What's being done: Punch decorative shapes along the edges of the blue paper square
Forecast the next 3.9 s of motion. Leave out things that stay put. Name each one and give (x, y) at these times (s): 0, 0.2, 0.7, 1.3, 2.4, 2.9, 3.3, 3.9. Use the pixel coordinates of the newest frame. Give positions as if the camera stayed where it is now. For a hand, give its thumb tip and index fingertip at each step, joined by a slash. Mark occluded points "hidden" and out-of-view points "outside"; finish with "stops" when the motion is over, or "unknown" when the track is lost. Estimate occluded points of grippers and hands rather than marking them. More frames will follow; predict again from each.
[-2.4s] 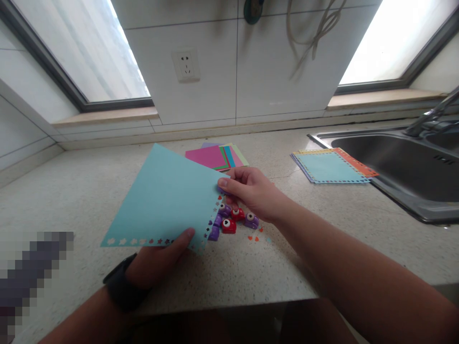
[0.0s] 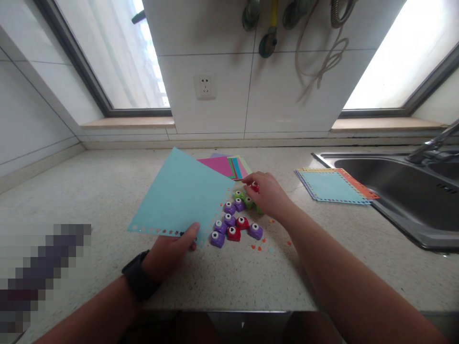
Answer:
light blue paper square: (184, 198) (185, 198) (187, 205) (177, 210) (174, 211) (173, 211) (175, 207) (174, 203)
green craft punch: (239, 195) (239, 195) (241, 196) (253, 168) (248, 181) (247, 181) (242, 184) (241, 186)
right hand: (245, 187)/(242, 185) (240, 191)/(239, 188) (239, 187)/(240, 190) (264, 166)/(264, 165) (250, 184)/(245, 174) (248, 187)/(244, 175) (241, 187)/(236, 184) (240, 188)/(235, 184)

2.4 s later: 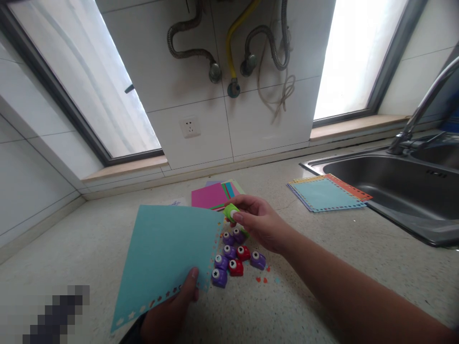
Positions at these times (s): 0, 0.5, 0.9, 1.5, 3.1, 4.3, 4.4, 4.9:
light blue paper square: (169, 254) (169, 254) (170, 250) (169, 245) (167, 248) (169, 245) stops
green craft punch: (232, 212) (231, 213) (228, 215) (228, 217) (229, 219) stops
right hand: (232, 216)/(229, 206) (231, 219)/(228, 206) (227, 219)/(224, 215) (227, 220)/(223, 215) (226, 223)/(219, 220) (225, 222)/(222, 221) stops

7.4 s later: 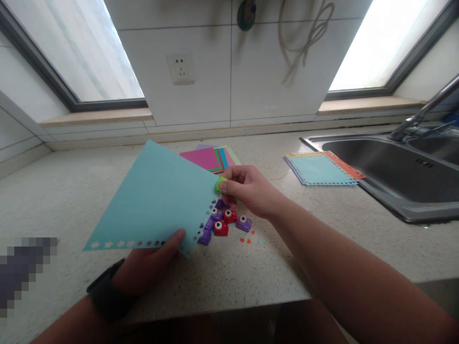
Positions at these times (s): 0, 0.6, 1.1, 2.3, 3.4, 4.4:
light blue paper square: (158, 200) (161, 199) (164, 198) (197, 166) (181, 186) (174, 183)
green craft punch: (222, 185) (235, 165) (229, 187) hidden hidden hidden
left hand: (183, 231)/(183, 236) (181, 231)/(184, 236) (173, 229)/(179, 228) (163, 214)/(181, 217) (184, 221)/(181, 237) (182, 214)/(170, 243)
right hand: (216, 186)/(224, 190) (235, 160)/(234, 169) (224, 188)/(230, 192) (217, 178)/(223, 177) (201, 200)/(210, 200) (218, 188)/(214, 190)

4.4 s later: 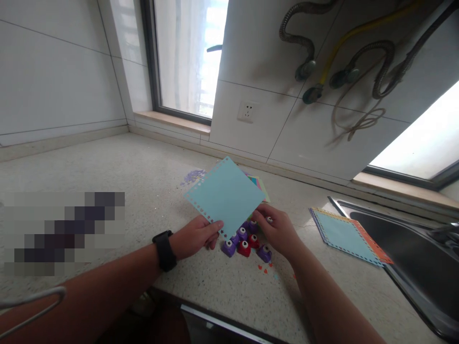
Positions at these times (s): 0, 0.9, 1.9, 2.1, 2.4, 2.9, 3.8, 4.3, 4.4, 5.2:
light blue paper square: (225, 196) (229, 196) (221, 192) (220, 191) (218, 189) stops
red craft punch: (245, 248) (245, 248) (245, 247) (251, 221) (248, 219) (244, 221) (239, 224) (233, 229) stops
right hand: (255, 213)/(249, 213) (251, 219)/(251, 226) (244, 253)/(246, 247) (250, 225)/(252, 221) (248, 219)/(251, 215) (246, 217)/(246, 216) (238, 225)/(236, 222) (233, 229)/(230, 231) (232, 230)/(230, 230) (230, 231)/(231, 234)

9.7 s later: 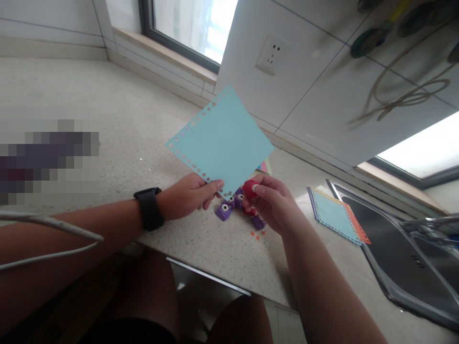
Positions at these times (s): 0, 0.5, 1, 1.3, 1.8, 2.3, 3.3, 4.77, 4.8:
light blue paper square: (221, 141) (227, 150) (232, 153) (235, 160) (237, 169) (238, 171) (243, 168) stops
left hand: (221, 183)/(204, 207) (222, 183)/(217, 202) (224, 184)/(225, 196) (220, 184)/(224, 194) (215, 185)/(223, 195) (215, 187)/(219, 194) (219, 184)/(216, 193) (215, 168)/(217, 197) (215, 168)/(217, 197)
right hand: (251, 186)/(252, 189) (249, 187)/(250, 190) (249, 188)/(249, 188) (248, 188)/(246, 190) (256, 191)/(249, 191) (263, 178)/(255, 179) (268, 176)/(264, 181) stops

